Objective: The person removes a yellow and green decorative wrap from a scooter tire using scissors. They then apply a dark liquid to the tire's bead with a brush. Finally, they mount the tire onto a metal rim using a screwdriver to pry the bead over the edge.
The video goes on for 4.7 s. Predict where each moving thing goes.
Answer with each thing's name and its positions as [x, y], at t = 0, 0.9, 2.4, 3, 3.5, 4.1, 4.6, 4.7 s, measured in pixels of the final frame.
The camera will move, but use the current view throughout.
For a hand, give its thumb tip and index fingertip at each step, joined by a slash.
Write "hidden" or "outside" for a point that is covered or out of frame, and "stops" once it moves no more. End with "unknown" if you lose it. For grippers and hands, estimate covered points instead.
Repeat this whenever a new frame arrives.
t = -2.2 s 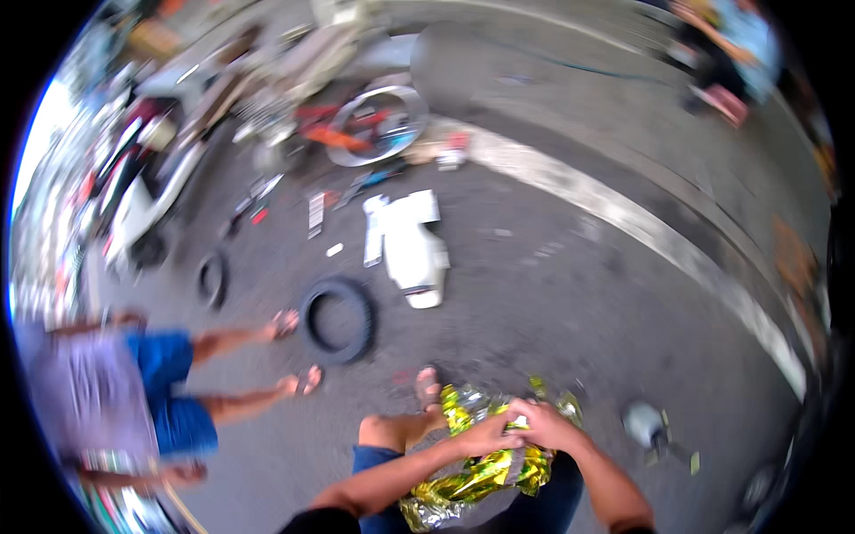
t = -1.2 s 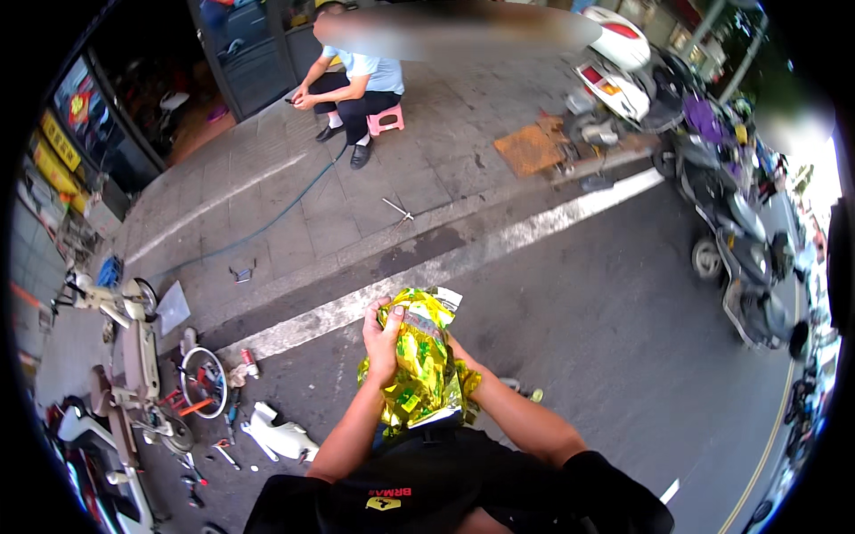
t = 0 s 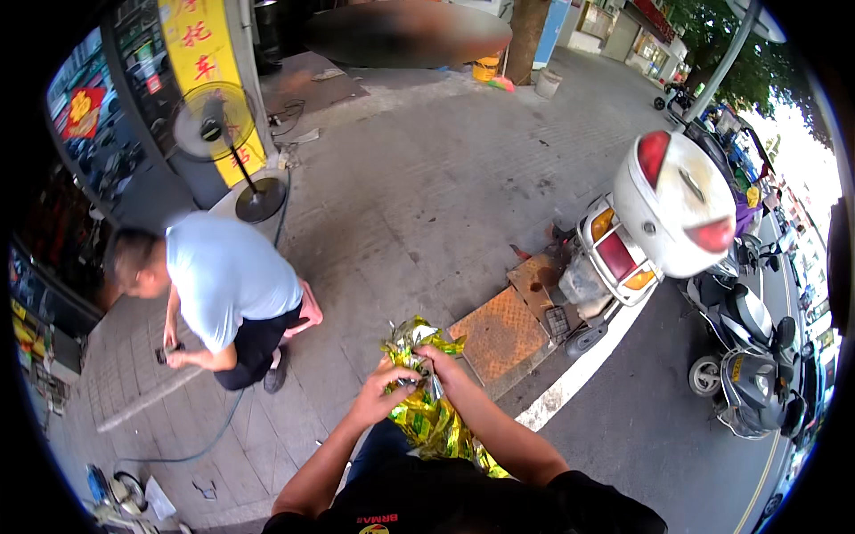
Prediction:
yellow and green foil wrap: [427, 398] [443, 44] [528, 25] [547, 28] [551, 52] hidden hidden hidden
left hand: [416, 390]/[420, 378] [460, 82]/[463, 85] [533, 25]/[534, 28] [544, 25]/[543, 25] [550, 51]/[545, 49] [569, 60]/[568, 63] [570, 66]/[570, 69] [571, 73]/[572, 76]
right hand: [420, 342]/[410, 344] [467, 22]/[458, 23] [531, 26]/[530, 27] [563, 41]/[564, 43] [554, 45]/[553, 47] [532, 45]/[530, 44] [539, 52]/[538, 54] [539, 55]/[539, 58]

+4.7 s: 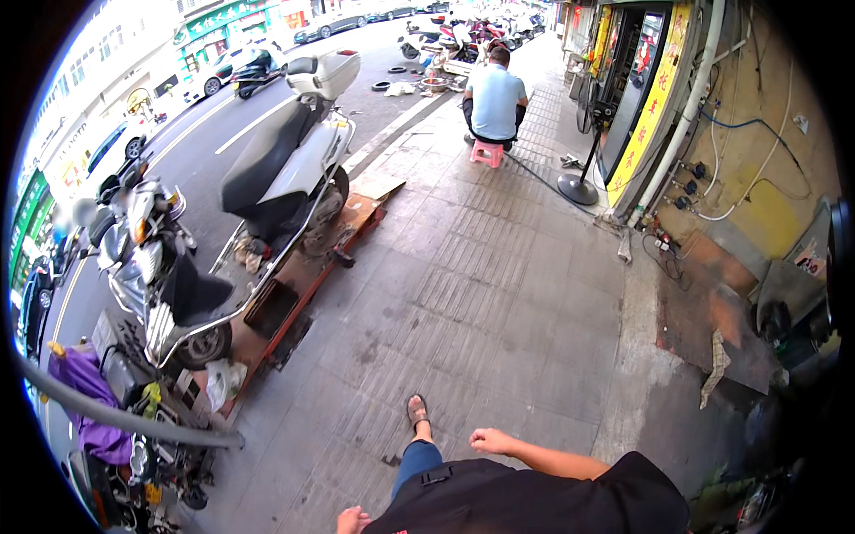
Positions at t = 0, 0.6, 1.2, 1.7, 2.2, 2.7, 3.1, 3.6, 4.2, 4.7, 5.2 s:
left hand: [358, 503]/[355, 500] [397, 185]/[396, 187] [373, 168]/[372, 173] [399, 93]/[398, 97] [371, 97]/[371, 98] [366, 58]/[365, 60] [350, 72]/[350, 73] [350, 42]/[349, 44] [361, 44]/[361, 44] [368, 40]/[368, 41] [382, 36]/[382, 38]
right hand: [473, 445]/[471, 444] [527, 317]/[526, 317] [467, 137]/[467, 138] [455, 113]/[458, 115] [422, 67]/[422, 68] [406, 75]/[407, 77] [379, 45]/[378, 46] [381, 51]/[381, 52] [372, 43]/[373, 44] [379, 40]/[379, 41] [394, 42]/[393, 43]

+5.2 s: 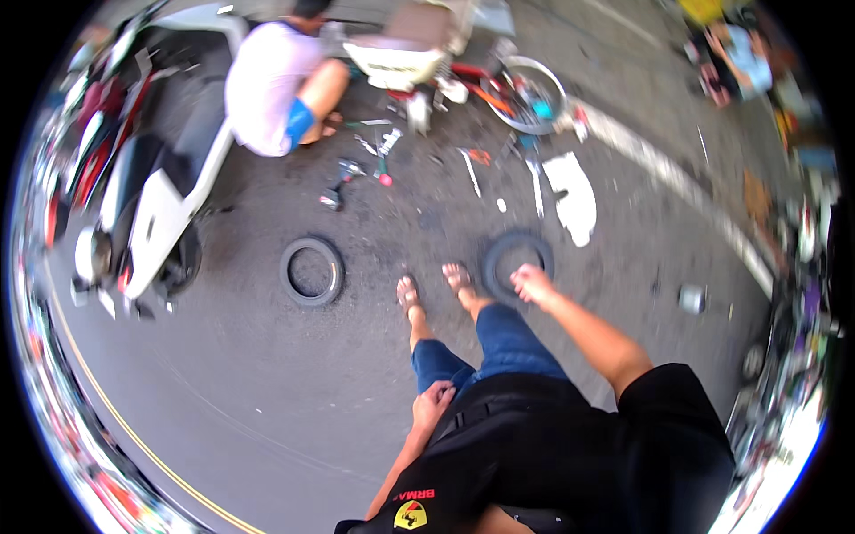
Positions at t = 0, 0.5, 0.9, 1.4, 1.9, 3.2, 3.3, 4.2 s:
black scooter tire: [517, 266] [517, 266] [516, 262] [542, 369] hidden hidden hidden outside
left hand: [448, 395]/[443, 390] [413, 397]/[412, 402] [430, 382]/[425, 388] [514, 345]/[509, 347] [549, 242]/[545, 248] [683, 51]/[677, 52] [681, 22]/[677, 24] outside
right hand: [511, 275]/[514, 281] [478, 305]/[484, 307] [494, 269]/[502, 268] [591, 364]/[583, 359] [652, 329]/[650, 335] [733, 126]/[733, 136] [728, 99]/[728, 111] outside

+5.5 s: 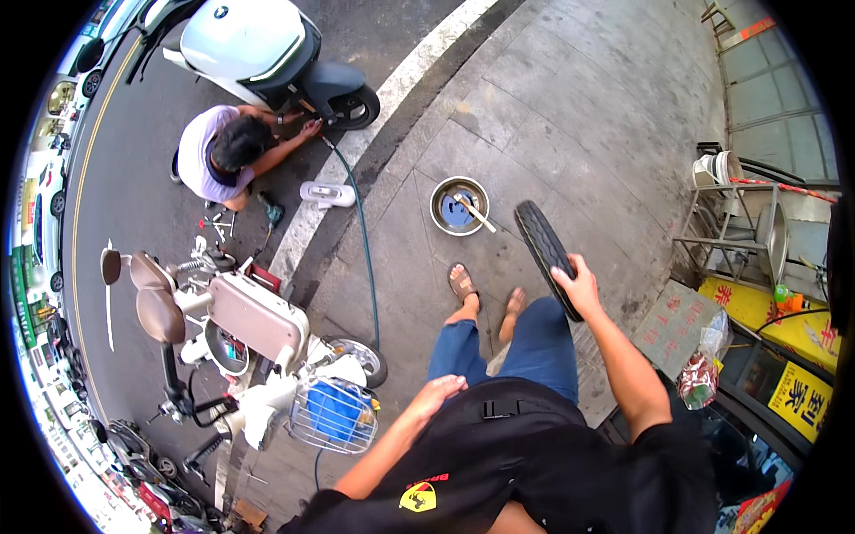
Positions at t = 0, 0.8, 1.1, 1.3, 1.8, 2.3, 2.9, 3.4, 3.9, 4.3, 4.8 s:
black scooter tire: [549, 259] [446, 120] [452, 122] [444, 131] [433, 148] [432, 148] [430, 145] [438, 139] [442, 158] stops
small steel bowl of dark liquid: [460, 206] [460, 206] [460, 206] [460, 206] [460, 206] [460, 206] [486, 185] [498, 162] [494, 156] [490, 130] [490, 130]
wooden-handled brush: [474, 212] [474, 212] [474, 212] [474, 212] [474, 212] [474, 212] [491, 196] [506, 165] [503, 158] [514, 148] [511, 147]
left hand: [461, 379]/[465, 387] [469, 215]/[462, 214] [450, 174]/[442, 167] [450, 152]/[437, 147] [433, 157]/[406, 156] [438, 150]/[412, 146] [430, 150]/[404, 146] [441, 152]/[412, 145] [434, 153]/[410, 146] [443, 154]/[421, 143] [438, 151]/[418, 143]
right hand: [554, 270]/[566, 256] [437, 117]/[443, 112] [435, 100]/[434, 110] [431, 110]/[431, 115] [452, 163]/[456, 159] [485, 185]/[491, 181] [500, 162]/[504, 162] [511, 167]/[515, 158] [515, 168]/[511, 155] [523, 148]/[520, 150] [517, 149]/[515, 150]

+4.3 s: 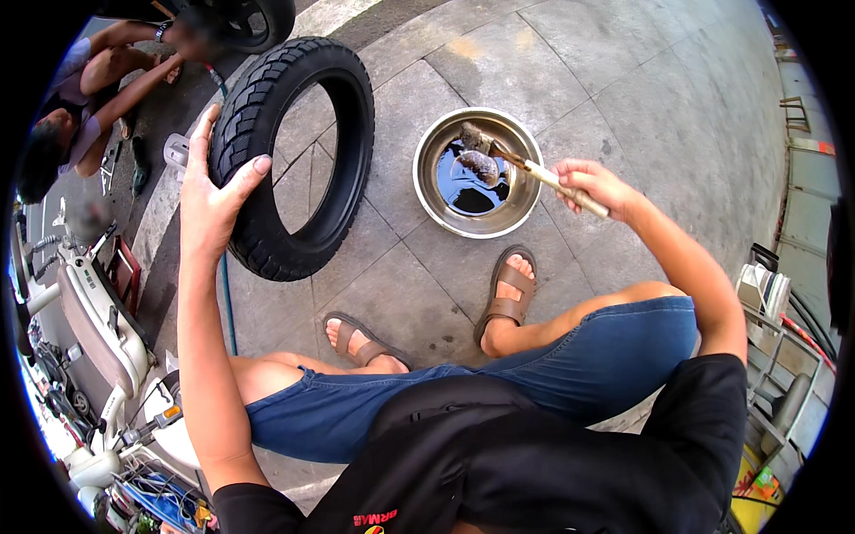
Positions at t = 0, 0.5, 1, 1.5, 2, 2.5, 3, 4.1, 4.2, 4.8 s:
black scooter tire: [294, 159] [283, 156] [286, 135] [296, 129] [302, 126] [284, 149] [260, 149] [227, 175] stops
wooden-handled brush: [538, 172] [532, 166] [539, 154] [563, 189] [565, 196] [551, 207] [405, 162] [345, 199] [348, 187] [353, 186]
left hand: [265, 159]/[219, 108] [254, 145]/[209, 109] [240, 140]/[201, 98] [243, 115]/[208, 84] [235, 108]/[196, 82] [249, 149]/[203, 111] [240, 175]/[179, 134] [217, 257]/[169, 235] [213, 258]/[165, 232] [191, 255]/[153, 209]
right hand: [561, 182]/[552, 182] [544, 177]/[536, 176] [572, 195]/[569, 170] [587, 231]/[588, 206] [588, 241]/[590, 218] [570, 249]/[575, 228] [437, 184]/[434, 178] [373, 216]/[375, 206] [376, 207]/[378, 196] [383, 203]/[387, 192]

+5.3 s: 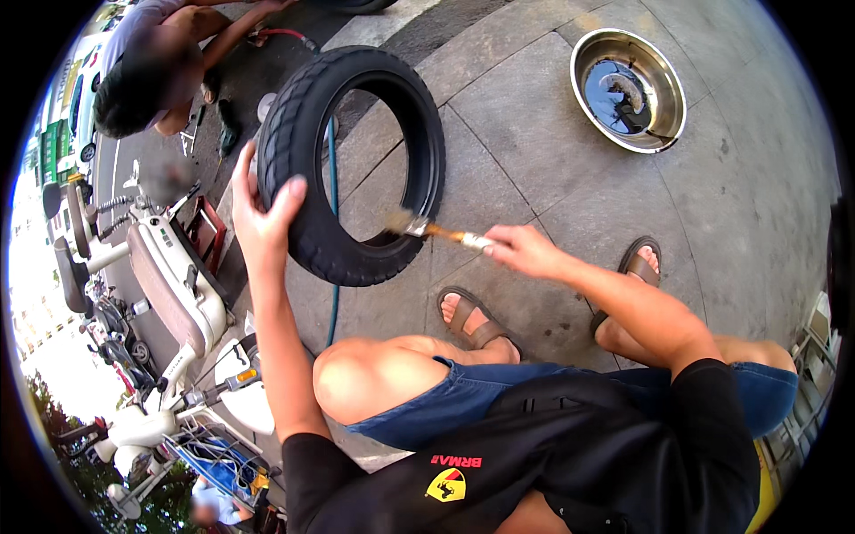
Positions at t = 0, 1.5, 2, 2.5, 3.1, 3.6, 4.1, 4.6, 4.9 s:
black scooter tire: [351, 166] [342, 116] [350, 82] [321, 138] [316, 144] [324, 115] [335, 222] [329, 200] [331, 180]
wooden-handled brush: [445, 234] [463, 112] [426, 208] [537, 205] [440, 89] [459, 87] [439, 239] [424, 263] [467, 141]
left hand: [300, 181]/[256, 147] [302, 57]/[274, 34] [325, 28]/outside [291, 135]/[255, 95] [281, 134]/[249, 90] [307, 122]/[235, 91] [293, 199]/[245, 164] [306, 239]/[252, 212] [289, 178]/[242, 156]
right hand: [491, 245]/[490, 240] [507, 130]/[511, 122] [476, 221]/[471, 222] [577, 209]/[577, 207] [487, 110]/[487, 97] [492, 110]/[497, 99] [485, 242]/[484, 232] [474, 267]/[472, 266] [505, 162]/[507, 147]

